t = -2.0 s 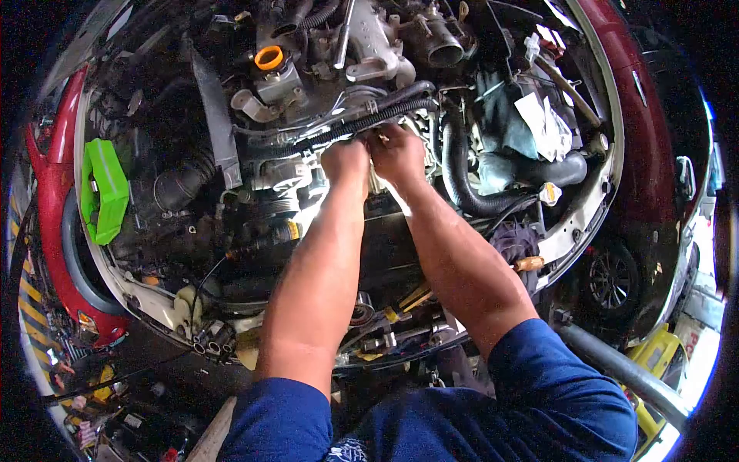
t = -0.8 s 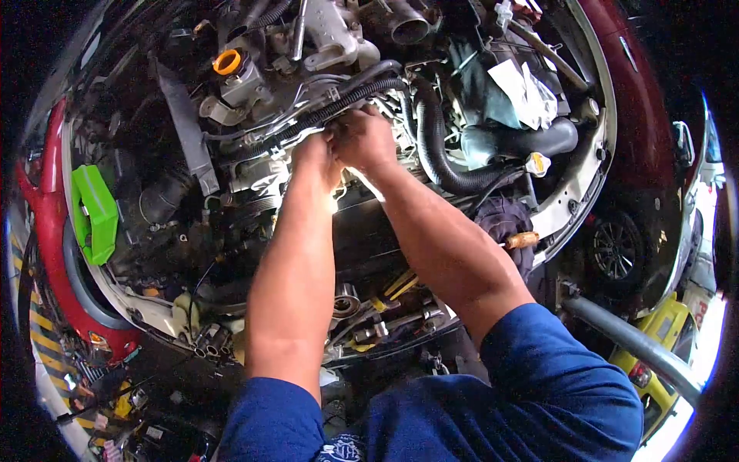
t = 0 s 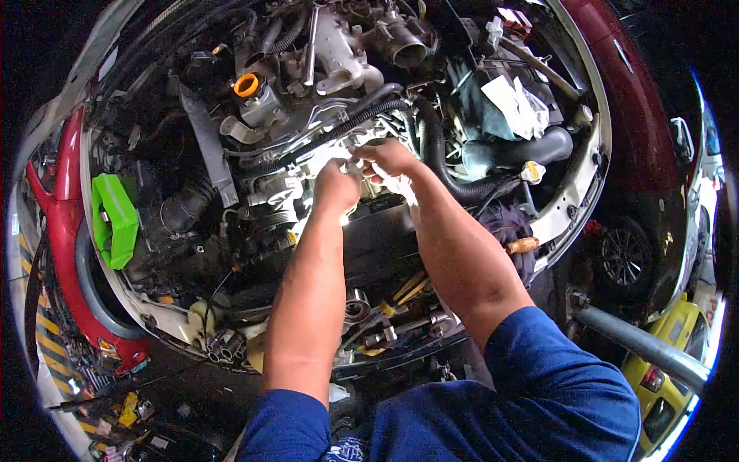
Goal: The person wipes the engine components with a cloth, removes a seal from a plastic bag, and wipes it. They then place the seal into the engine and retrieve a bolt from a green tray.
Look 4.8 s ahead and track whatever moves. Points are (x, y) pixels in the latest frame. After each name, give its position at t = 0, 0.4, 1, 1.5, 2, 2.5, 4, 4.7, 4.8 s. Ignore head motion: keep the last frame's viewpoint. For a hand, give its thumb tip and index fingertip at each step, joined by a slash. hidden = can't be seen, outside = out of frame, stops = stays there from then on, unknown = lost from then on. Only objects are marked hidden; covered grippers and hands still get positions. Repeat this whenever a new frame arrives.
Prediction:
small dark sandpaper scrap: (353, 166) (352, 166) (345, 151) (352, 148) (355, 145) (353, 144) (350, 145) hidden hidden
left hand: (353, 173)/(343, 161) (337, 152)/(346, 154) (343, 161)/(333, 163) (342, 154)/(336, 153) (348, 145)/(346, 155) (345, 144)/(346, 151) (340, 149)/(350, 143) (350, 145)/(347, 153) (350, 147)/(349, 151)
right hand: (358, 164)/(355, 160) (358, 171)/(361, 165) (357, 146)/(362, 142) (361, 138)/(369, 129) (359, 136)/(378, 129) (358, 141)/(367, 142) (351, 142)/(360, 135) stops

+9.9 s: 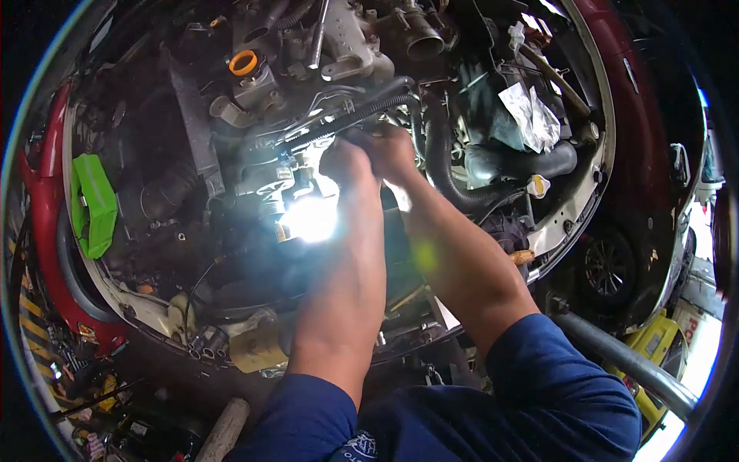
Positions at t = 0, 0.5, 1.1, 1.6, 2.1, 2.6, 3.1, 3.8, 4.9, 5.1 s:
left hand: (352, 140)/(349, 145) (352, 140)/(350, 146) (353, 144)/(347, 148) (343, 135)/(342, 133) (334, 136)/(346, 129) (348, 138)/(360, 135) (344, 136)/(350, 133) (350, 143)/(345, 150) (354, 144)/(349, 148) (343, 141)/(347, 135)

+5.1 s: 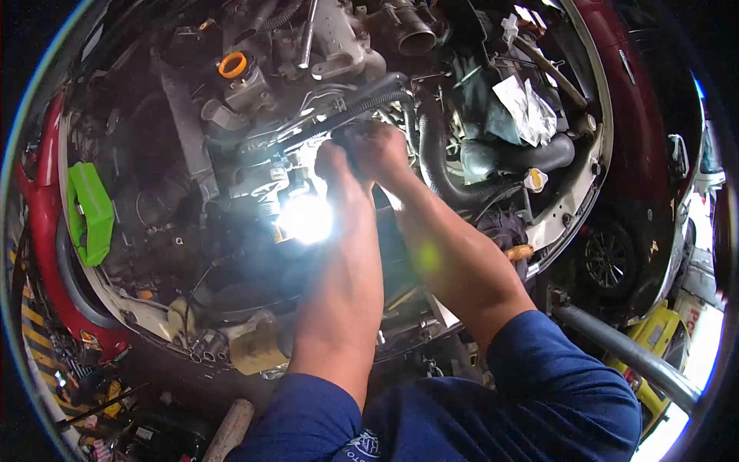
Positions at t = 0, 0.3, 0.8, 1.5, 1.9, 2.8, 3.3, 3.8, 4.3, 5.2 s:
left hand: (336, 140)/(340, 133) (339, 144)/(335, 144) (336, 141)/(344, 140) (334, 136)/(338, 135) (331, 133)/(344, 136) (334, 129)/(345, 126) (330, 134)/(325, 128) (337, 136)/(349, 130) stops

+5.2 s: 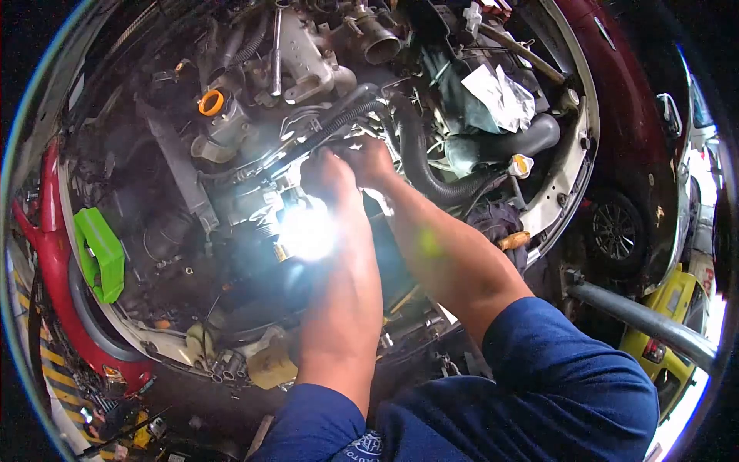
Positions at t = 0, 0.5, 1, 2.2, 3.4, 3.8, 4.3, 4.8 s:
small dark sandpaper scrap: (339, 149) (339, 151) (344, 150) (342, 155) (327, 157) (319, 166) (325, 163) (297, 183)
left hand: (321, 151)/(329, 146) (322, 155)/(326, 156) (327, 160)/(323, 166) (314, 157)/(324, 143) (312, 151)/(325, 149) (321, 152)/(336, 142) (320, 154)/(327, 153) (333, 200)/(334, 197)
right hand: (335, 153)/(338, 148) (333, 151)/(340, 148) (328, 152)/(334, 145) (326, 155)/(331, 141) (334, 160)/(333, 148) (334, 163)/(332, 153) (331, 152)/(334, 150) (348, 205)/(354, 208)

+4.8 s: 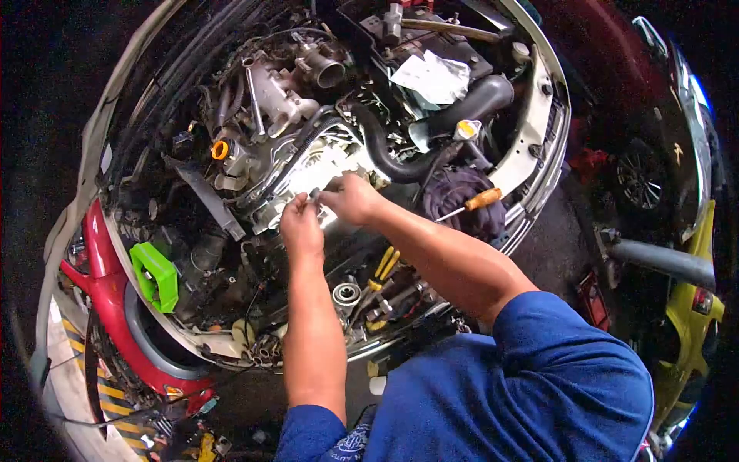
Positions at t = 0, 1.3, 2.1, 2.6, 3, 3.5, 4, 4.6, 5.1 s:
small dark sandpaper scrap: (314, 195) (373, 376) (373, 374) (373, 374) (373, 374) hidden hidden hidden hidden
black sandpaper sheet with yellow backing: (295, 342) (295, 342) (295, 342) (295, 342) (295, 342) (295, 342) (303, 340) (275, 366) (269, 387)
small grey folded sheet: (453, 79) (453, 79) (453, 79) (454, 52) (454, 44) (453, 67) (427, 266) (299, 330) (323, 353)
left hand: (311, 197)/(314, 195) (370, 396)/(358, 393) (340, 390)/(337, 385) (361, 406)/(357, 404) (366, 403)/(364, 403) (366, 398)/(362, 394) (308, 363)/(289, 350) (277, 366)/(267, 362) (309, 388)/(302, 371)
right hand: (320, 198)/(330, 200) (467, 255)/(462, 234) (465, 218)/(470, 199) (464, 55)/(463, 57) (467, 46)/(465, 44) (458, 78)/(452, 67) (427, 271)/(423, 253) (313, 347)/(307, 340) (315, 353)/(311, 350)

